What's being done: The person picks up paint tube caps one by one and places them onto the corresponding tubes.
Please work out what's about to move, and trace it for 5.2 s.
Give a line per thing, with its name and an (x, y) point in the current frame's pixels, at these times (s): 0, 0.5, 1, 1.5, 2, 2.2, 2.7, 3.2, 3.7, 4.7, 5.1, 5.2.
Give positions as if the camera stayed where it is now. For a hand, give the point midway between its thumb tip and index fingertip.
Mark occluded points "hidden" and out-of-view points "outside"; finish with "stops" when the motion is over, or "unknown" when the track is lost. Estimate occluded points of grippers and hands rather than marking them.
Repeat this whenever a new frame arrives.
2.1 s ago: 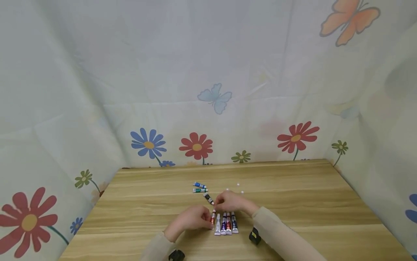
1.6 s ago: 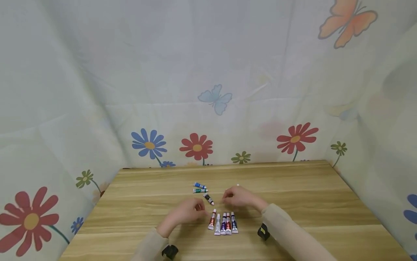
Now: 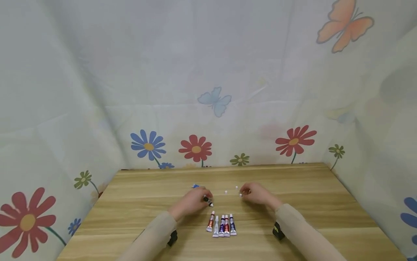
black paint tube: (207, 200) (208, 199) (208, 200) (198, 205) (177, 210) (170, 204) (173, 199) (185, 200) (203, 195) (208, 199) stops
small white tube cap: (240, 194) (240, 196) (239, 197) hidden hidden hidden (247, 190) (245, 188) (230, 191) (219, 197) stops
left hand: (206, 198) (207, 199) (207, 200) (196, 203) (177, 209) (171, 204) (174, 199) (186, 199) (203, 194) (209, 197) stops
right hand: (237, 193) (234, 196) (235, 197) (237, 198) (240, 196) (240, 194) (242, 189) (239, 184) (226, 189) (216, 196) stops

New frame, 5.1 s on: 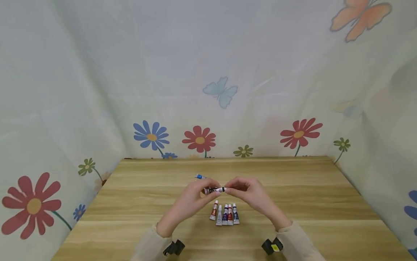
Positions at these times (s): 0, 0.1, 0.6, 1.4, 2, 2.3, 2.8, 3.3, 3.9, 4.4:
small white tube cap: (226, 189) (226, 189) (225, 190) (225, 185) (227, 189) (229, 191) (230, 198) (228, 193) (230, 191) (231, 190)

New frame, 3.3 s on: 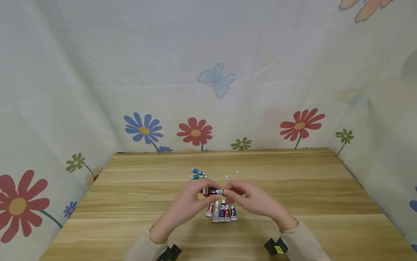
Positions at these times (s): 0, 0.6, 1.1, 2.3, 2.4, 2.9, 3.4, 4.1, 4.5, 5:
black paint tube: (214, 191) (217, 190) (217, 190) (220, 193) (217, 190) (203, 192) (198, 199) (201, 202) stops
small white tube cap: (224, 192) (226, 190) (227, 188) (226, 187) (223, 184) (207, 186) (202, 192) (204, 194) stops
left hand: (217, 191) (215, 188) (216, 188) (212, 195) (210, 194) (198, 196) (193, 201) (193, 205) (195, 203) (186, 182)
right hand: (220, 193) (222, 189) (223, 189) (221, 183) (219, 181) (202, 182) (199, 187) (199, 189) (199, 189) (222, 165)

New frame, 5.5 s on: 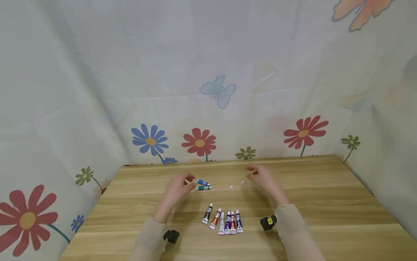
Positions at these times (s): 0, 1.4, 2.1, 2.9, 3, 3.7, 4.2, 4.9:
green paint tube: (203, 188) (206, 189) (212, 191) (214, 192) (215, 193) (205, 180) (207, 172) (215, 173)
small white tube cap: (242, 182) (240, 188) (239, 190) (240, 191) (240, 191) (245, 178) (243, 162) (233, 163)
left hand: (193, 180) (202, 191) (207, 190) (210, 191) (209, 192) (201, 181) (202, 173) (208, 172)
right hand: (241, 170) (236, 188) (235, 189) (236, 189) (236, 189) (239, 176) (238, 161) (229, 162)

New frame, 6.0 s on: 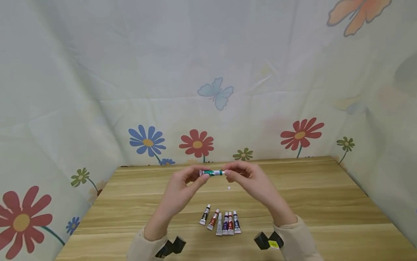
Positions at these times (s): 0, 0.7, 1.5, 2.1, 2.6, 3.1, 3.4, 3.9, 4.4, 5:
green paint tube: (212, 173) (213, 174) (221, 178) (216, 176) (217, 179) stops
small white tube cap: (225, 173) (226, 171) (232, 173) (227, 175) (230, 179) (228, 178) (229, 177) (231, 180) stops
left hand: (205, 172) (208, 174) (217, 179) (213, 177) (211, 178) (213, 178) stops
right hand: (220, 170) (221, 169) (225, 171) (224, 175) (224, 181) stops

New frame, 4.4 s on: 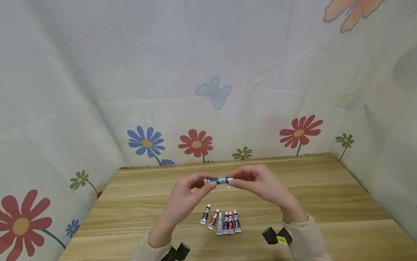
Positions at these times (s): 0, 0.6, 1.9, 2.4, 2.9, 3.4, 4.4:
green paint tube: (216, 181) (216, 181) (218, 180) (215, 177) (214, 179) (213, 179) (195, 193)
small white tube cap: (231, 180) (230, 179) (231, 176) (227, 173) (226, 174) (222, 174) (201, 192)
left hand: (211, 181) (211, 180) (214, 180) (212, 178) (212, 180) (208, 181) (191, 195)
right hand: (225, 180) (225, 179) (225, 176) (222, 175) (221, 175) (218, 174) (227, 172)

